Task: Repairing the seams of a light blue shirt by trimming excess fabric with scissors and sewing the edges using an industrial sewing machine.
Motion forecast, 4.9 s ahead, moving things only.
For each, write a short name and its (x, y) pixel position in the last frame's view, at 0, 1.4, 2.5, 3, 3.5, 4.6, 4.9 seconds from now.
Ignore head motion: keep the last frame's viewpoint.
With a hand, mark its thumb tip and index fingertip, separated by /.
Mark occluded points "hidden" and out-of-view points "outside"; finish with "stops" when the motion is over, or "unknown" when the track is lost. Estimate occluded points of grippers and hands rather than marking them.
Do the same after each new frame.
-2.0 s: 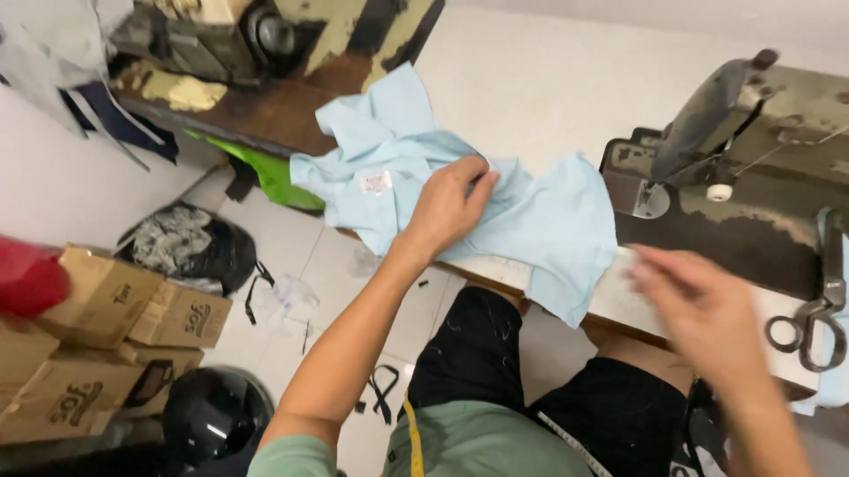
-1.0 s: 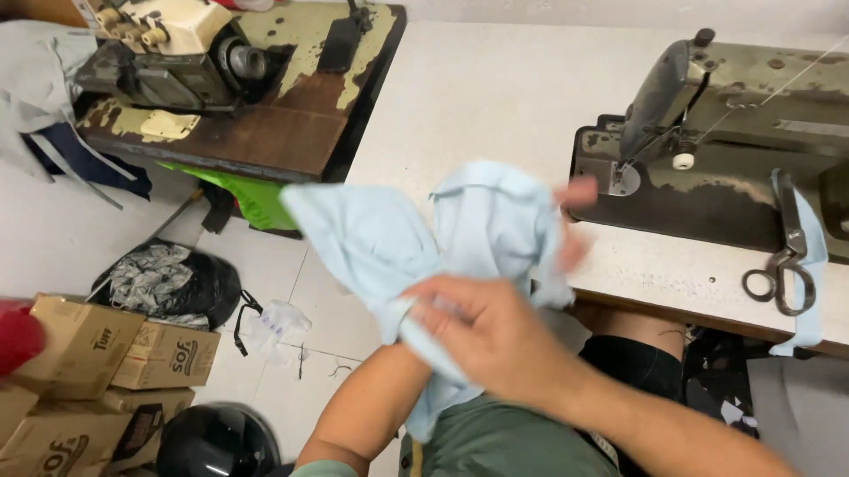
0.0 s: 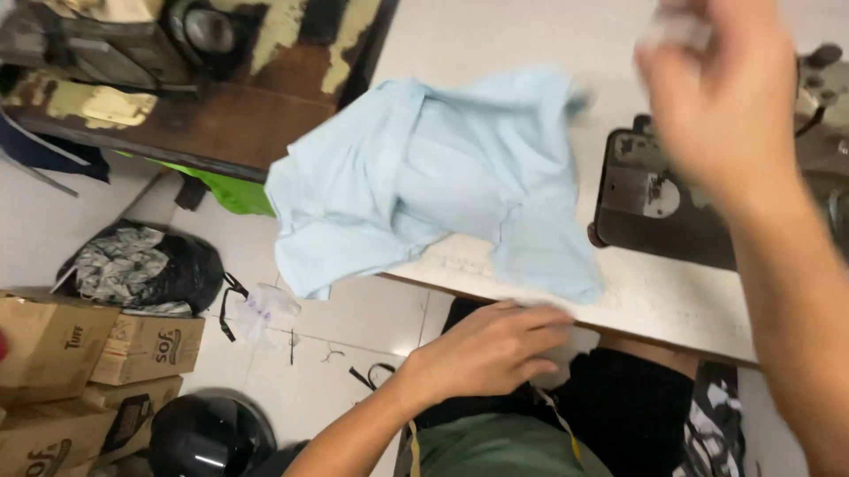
light blue shirt: (431, 186) (562, 138) (557, 161) (553, 159) (552, 158) (572, 146) (570, 147)
left hand: (557, 365)/(571, 325) (548, 234)/(535, 209) (539, 329)/(556, 313) (551, 309)/(534, 318) (548, 307)/(528, 311) (653, 289)/(655, 244) (640, 271)/(650, 237)

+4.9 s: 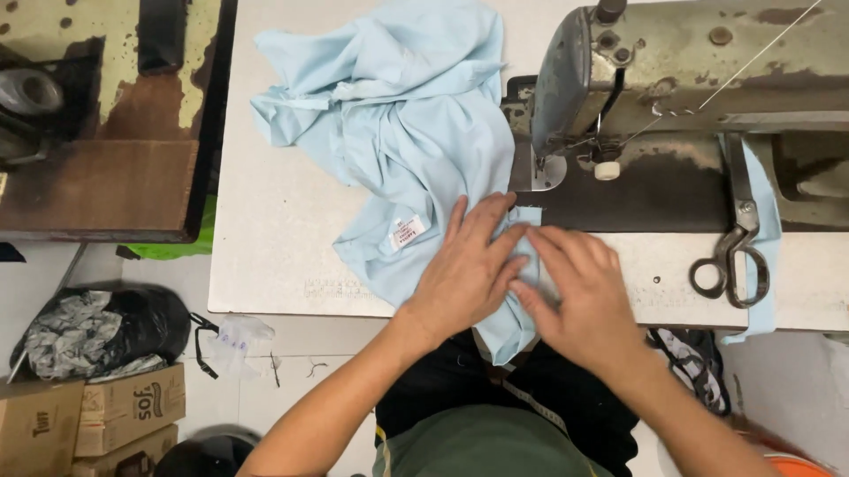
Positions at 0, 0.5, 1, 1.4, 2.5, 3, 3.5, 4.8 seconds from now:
light blue shirt: (418, 146) (417, 134) (421, 134) (414, 133) (417, 123) (419, 123) (424, 128) (425, 147)
left hand: (524, 261)/(527, 222) (507, 213)/(520, 198) (503, 243)/(534, 230) (528, 263)/(526, 216) (547, 227)/(542, 179) (547, 227)/(542, 178) (495, 278)/(527, 258) (531, 313)/(510, 319)
right hand: (516, 279)/(523, 233) (510, 289)/(524, 241) (509, 286)/(530, 233) (510, 284)/(530, 222) (587, 152)/(597, 169) (586, 157)/(597, 173) (570, 235)/(541, 226) (532, 266)/(526, 265)

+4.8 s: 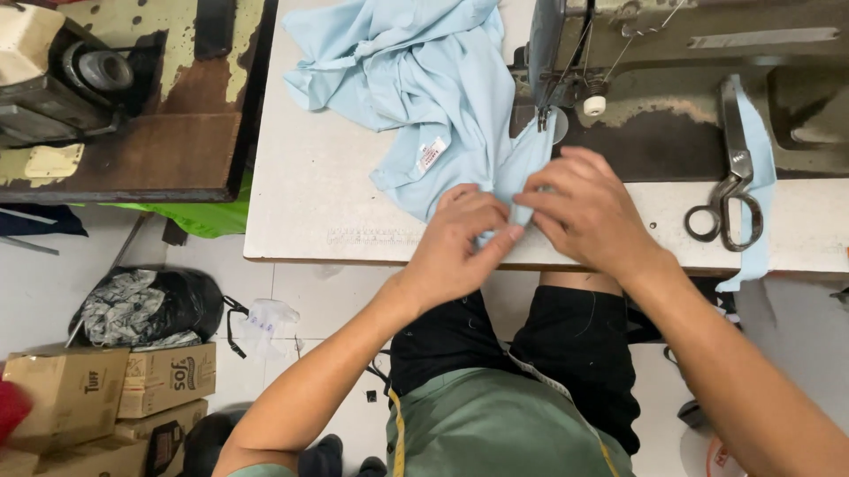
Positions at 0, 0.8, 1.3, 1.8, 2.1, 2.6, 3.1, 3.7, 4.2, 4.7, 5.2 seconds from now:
light blue shirt: (431, 90) (437, 81) (439, 70) (434, 56) (432, 50) (418, 38) (437, 97) (437, 110) (432, 111) (432, 105) (435, 113)
left hand: (521, 232)/(504, 242) (515, 211)/(524, 172) (517, 195)/(526, 155) (518, 174)/(526, 134) (486, 160)/(516, 120) (490, 127)/(482, 128) (507, 228)/(522, 208) (526, 264)/(542, 245) (526, 277)/(538, 248) (523, 260)/(537, 229) (520, 265)/(533, 238)
right hand: (529, 208)/(524, 206) (538, 249)/(542, 229) (536, 228)/(541, 206) (538, 203)/(540, 179) (541, 187)/(538, 164) (547, 174)/(537, 152) (553, 230)/(574, 196) (572, 222)/(548, 196) (571, 228)/(544, 210) (542, 237)/(546, 199) (543, 221)/(557, 215)

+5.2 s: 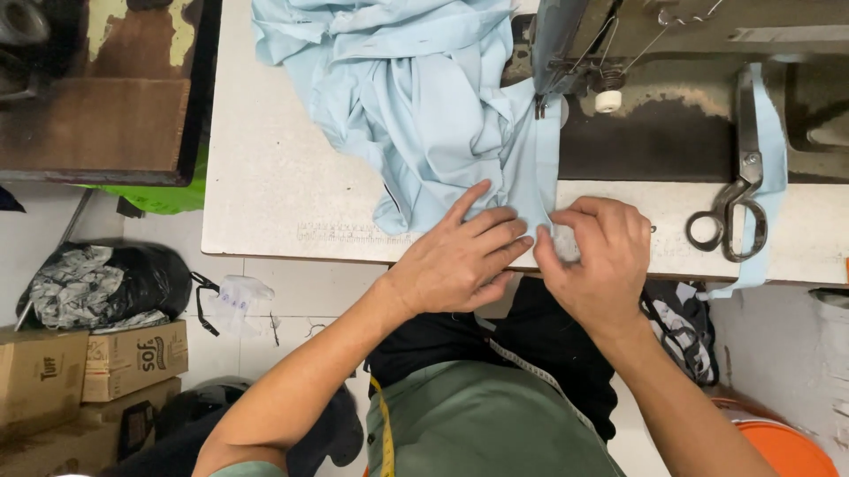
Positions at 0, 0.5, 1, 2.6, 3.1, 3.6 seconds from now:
light blue shirt: (422, 95) (418, 96) (417, 87) (416, 22) (413, 10) outside
left hand: (514, 272)/(529, 243) (512, 270)/(529, 238) (516, 254)/(528, 224) (520, 157)/(530, 128) (541, 61)/(529, 52) (511, 28)/(504, 39)
right hand: (540, 225)/(555, 218) (537, 241)/(535, 229) (533, 243)/(533, 216) (537, 164)/(539, 129) unknown

